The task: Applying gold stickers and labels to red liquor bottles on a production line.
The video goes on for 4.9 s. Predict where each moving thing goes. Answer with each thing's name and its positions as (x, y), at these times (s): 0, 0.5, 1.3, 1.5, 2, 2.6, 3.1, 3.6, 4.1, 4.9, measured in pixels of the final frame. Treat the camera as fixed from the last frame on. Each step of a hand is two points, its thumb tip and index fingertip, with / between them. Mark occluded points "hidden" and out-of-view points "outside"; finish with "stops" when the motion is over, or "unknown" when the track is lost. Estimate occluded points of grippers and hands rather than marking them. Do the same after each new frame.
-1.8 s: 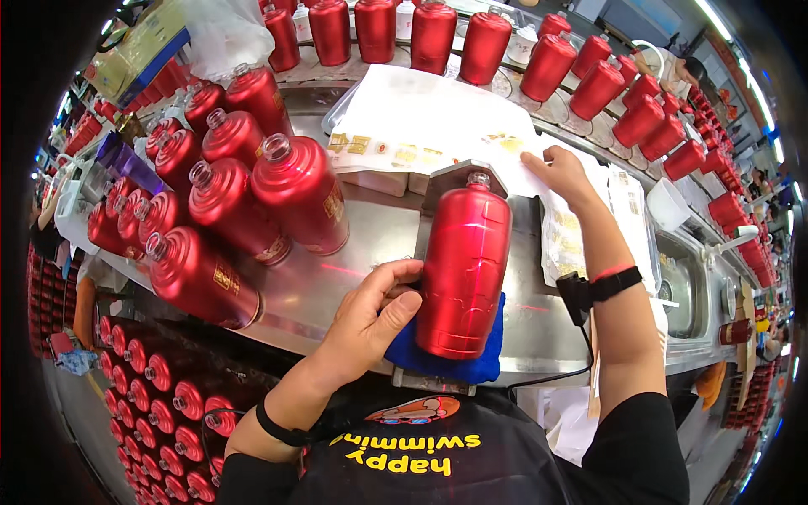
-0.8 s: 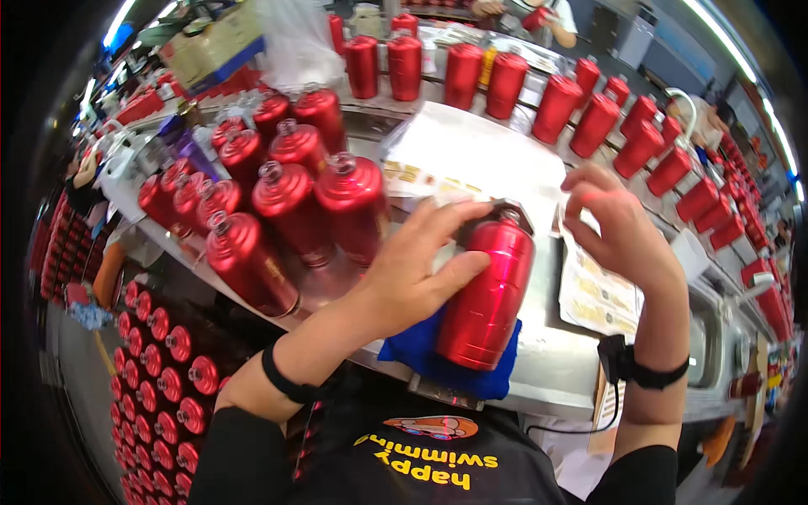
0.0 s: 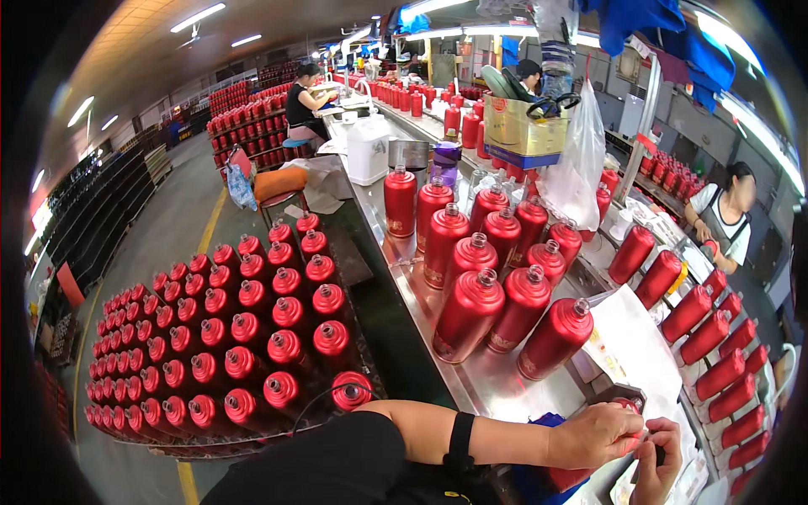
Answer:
red liquor bottle: (587, 457) (606, 432) (585, 435) (588, 433) (590, 436) (589, 436) (587, 437) (586, 436) (590, 431) (603, 431)
gold Chinese-character sticker: hidden hidden (659, 455) (643, 453) (603, 438) (603, 432) (603, 432) (601, 432) (604, 427) (617, 426)
left hand: (633, 444)/(629, 439) (600, 469)/(605, 457) (538, 487)/(575, 414) (545, 479)/(584, 406) (554, 470)/(587, 407) (597, 438)/(598, 393) (595, 441)/(597, 395) (594, 437)/(595, 394) (600, 429)/(600, 392) (604, 440)/(609, 393)
right hand: (648, 441)/(644, 442) (690, 448)/(687, 451) (679, 455)/(683, 451) (663, 454)/(668, 457) (632, 425)/(637, 428) (631, 410)/(634, 412) (631, 409)/(634, 412) (630, 407)/(634, 410) (631, 406)/(634, 410) (611, 449)/(639, 420)

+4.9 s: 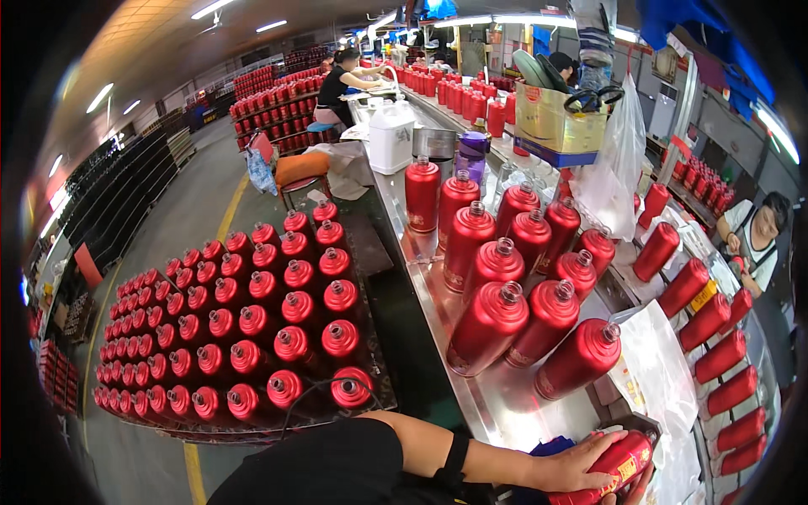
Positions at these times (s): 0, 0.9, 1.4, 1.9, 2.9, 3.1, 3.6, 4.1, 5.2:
red liquor bottle: (609, 470) (602, 480) (588, 465) (586, 460) (586, 456) (587, 453) (587, 447) stops
gold Chinese-character sticker: (624, 467) (623, 474) (598, 464) (595, 458) (595, 453) (596, 450) (597, 445) stops
green squeegee card: hidden hidden (626, 480) (626, 480) (626, 480) (640, 472) (641, 463) (640, 454) (642, 446)
left hand: (607, 481)/(624, 429) (614, 472)/(631, 426) (624, 442)/(629, 415) (632, 435)/(632, 418) (634, 425)/(635, 412) (633, 422)/(633, 410) (632, 421)/(635, 404) (633, 423)/(633, 404) (633, 414)/(637, 402)
right hand: (612, 492)/(648, 462) (604, 493)/(646, 464) (608, 474)/(642, 454) (610, 469)/(639, 449) (621, 465)/(647, 446) (649, 462)/(654, 455) (648, 448)/(648, 443) (646, 438)/(644, 432) (619, 458)/(639, 428)

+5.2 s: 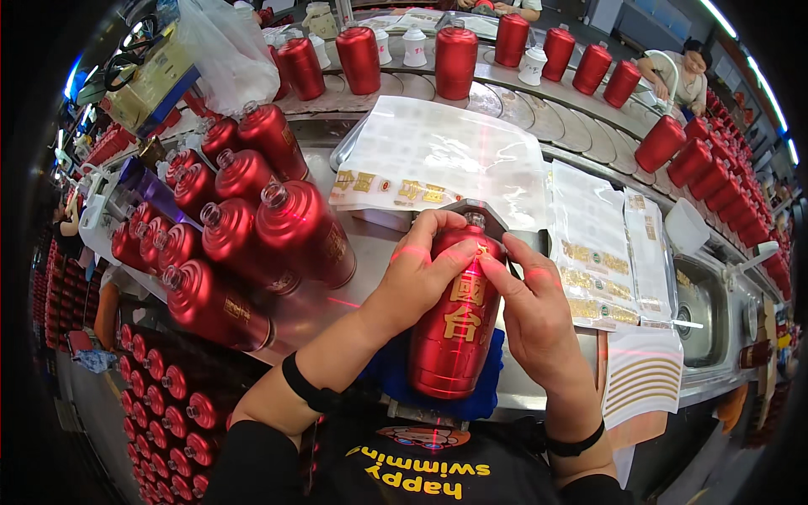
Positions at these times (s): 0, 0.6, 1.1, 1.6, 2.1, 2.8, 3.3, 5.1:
red liquor bottle: (457, 309) (453, 315) (458, 312) (458, 312) (463, 318) (450, 327) stops
gold Chinese-character sticker: (466, 298) (464, 297) (469, 294) (469, 294) (475, 303) (455, 318) stops
green squeegee card: (513, 275) (519, 304) (495, 325) (526, 314) (528, 282) hidden hidden hidden
left hand: (466, 246)/(463, 223) (458, 270)/(475, 226) (438, 353)/(436, 278) (465, 333)/(487, 281) (448, 387)/(435, 299) (427, 402)/(405, 301) (250, 229)/(316, 198) unknown
right hand: (504, 298)/(487, 259) (515, 284)/(524, 263) (503, 290)/(511, 277) (524, 296)/(532, 283) (516, 272)/(525, 256) (624, 282)/(622, 272) (650, 241)/(641, 224) (285, 442)/(252, 444)

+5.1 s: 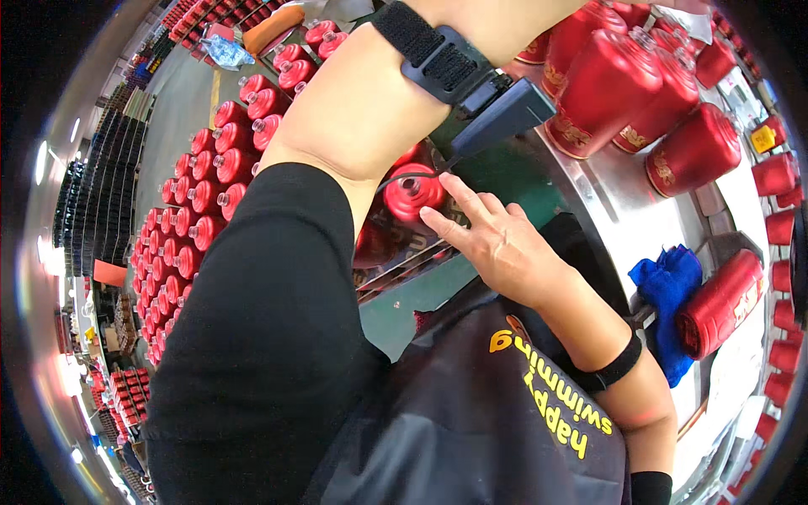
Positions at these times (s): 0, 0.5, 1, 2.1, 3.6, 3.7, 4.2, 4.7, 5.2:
gold dragon band label with green seal: hidden hidden hidden hidden (773, 339) (780, 341) (702, 305) (695, 309) (693, 309)
right hand: (475, 246)/(434, 216) (463, 239)/(425, 206) (572, 304)/(575, 235) (727, 367)/(737, 341) unknown

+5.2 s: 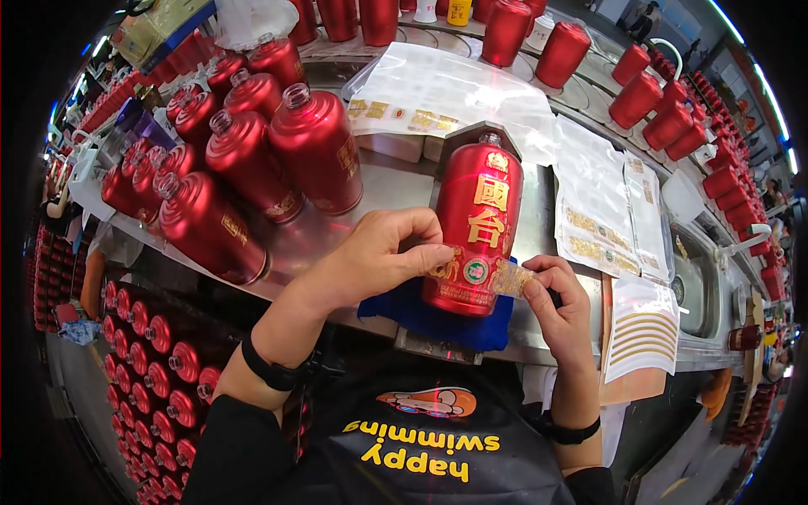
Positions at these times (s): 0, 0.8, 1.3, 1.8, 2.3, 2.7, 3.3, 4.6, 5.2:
gold Chinese-character sticker: (490, 202) (500, 204) (497, 203) (450, 197) (445, 200) hidden hidden (508, 191) hidden
green squeegee card: hidden hidden hidden hidden (531, 288) (518, 300) (532, 289) (512, 258) (502, 276)
gold dragon band label with green seal: (476, 271) (488, 261) (487, 267) (451, 265) (458, 266) (460, 267) (456, 265) (462, 260) (467, 257)
left hand: (448, 255)/(431, 257) (458, 312)/(485, 289) (466, 306)/(459, 225) (460, 313)/(424, 220) (453, 312)/(421, 222) (460, 263)/(423, 202) (473, 259)/(425, 197) (469, 307)/(432, 203) (479, 308)/(433, 211)
right hand: (525, 285)/(529, 293) (489, 318)/(490, 277) (484, 313)/(488, 271) (526, 299)/(538, 259) (533, 268)/(533, 259) (512, 284)/(513, 268) (533, 268)/(532, 258) (499, 242)/(504, 227) (493, 260)/(501, 252)

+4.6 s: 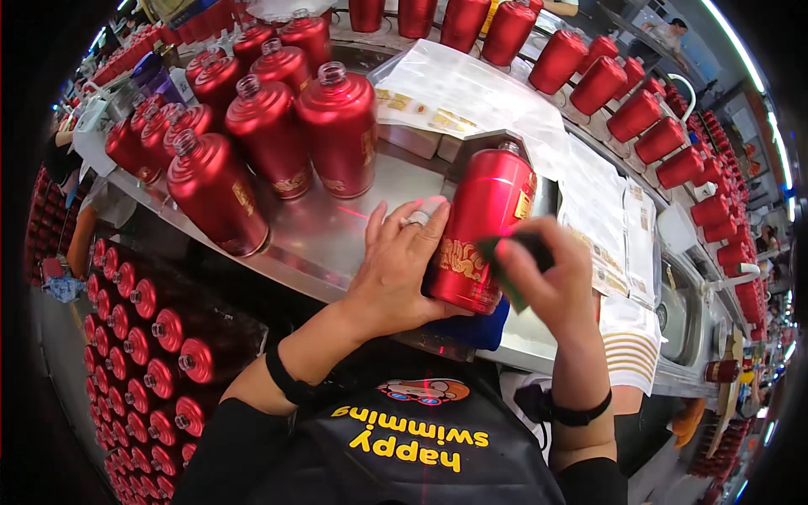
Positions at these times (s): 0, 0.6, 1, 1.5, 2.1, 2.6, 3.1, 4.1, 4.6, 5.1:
red liquor bottle: (482, 230) (488, 229) (489, 232) (489, 232) (489, 233) (476, 224) (461, 222) (489, 235) stops
gold Chinese-character sticker: (524, 202) hidden hidden hidden (512, 212) (481, 190) (463, 178) (525, 221) stops
green squeegee card: (518, 266) (507, 282) (530, 276) (526, 282) (511, 303) hidden hidden hidden hidden hidden
gold dragon band label with green seal: (467, 261) (474, 259) (485, 265) (481, 265) (476, 267) (457, 252) (441, 246) (479, 262) stops
thin curved gold strip sticker: hidden hidden hidden hidden hidden hidden (601, 373) (489, 319) (464, 294) (479, 301)
left hand: (466, 308)/(447, 202) (477, 310)/(446, 210) (468, 314)/(448, 212) (459, 253)/(447, 203) (465, 314)/(448, 226) (447, 294)/(429, 212) (430, 286)/(414, 212) (476, 321)/(470, 291) (433, 282)/(419, 275) (459, 289)/(433, 243)
right hand: (508, 249)/(514, 236) (500, 265)/(509, 259) (513, 270)/(522, 253) (509, 274)/(521, 260) (517, 288)/(520, 281) (639, 337)/(634, 321) (612, 389)/(612, 373) (508, 322)/(516, 318) (496, 304)/(507, 304) (506, 307)/(514, 309)

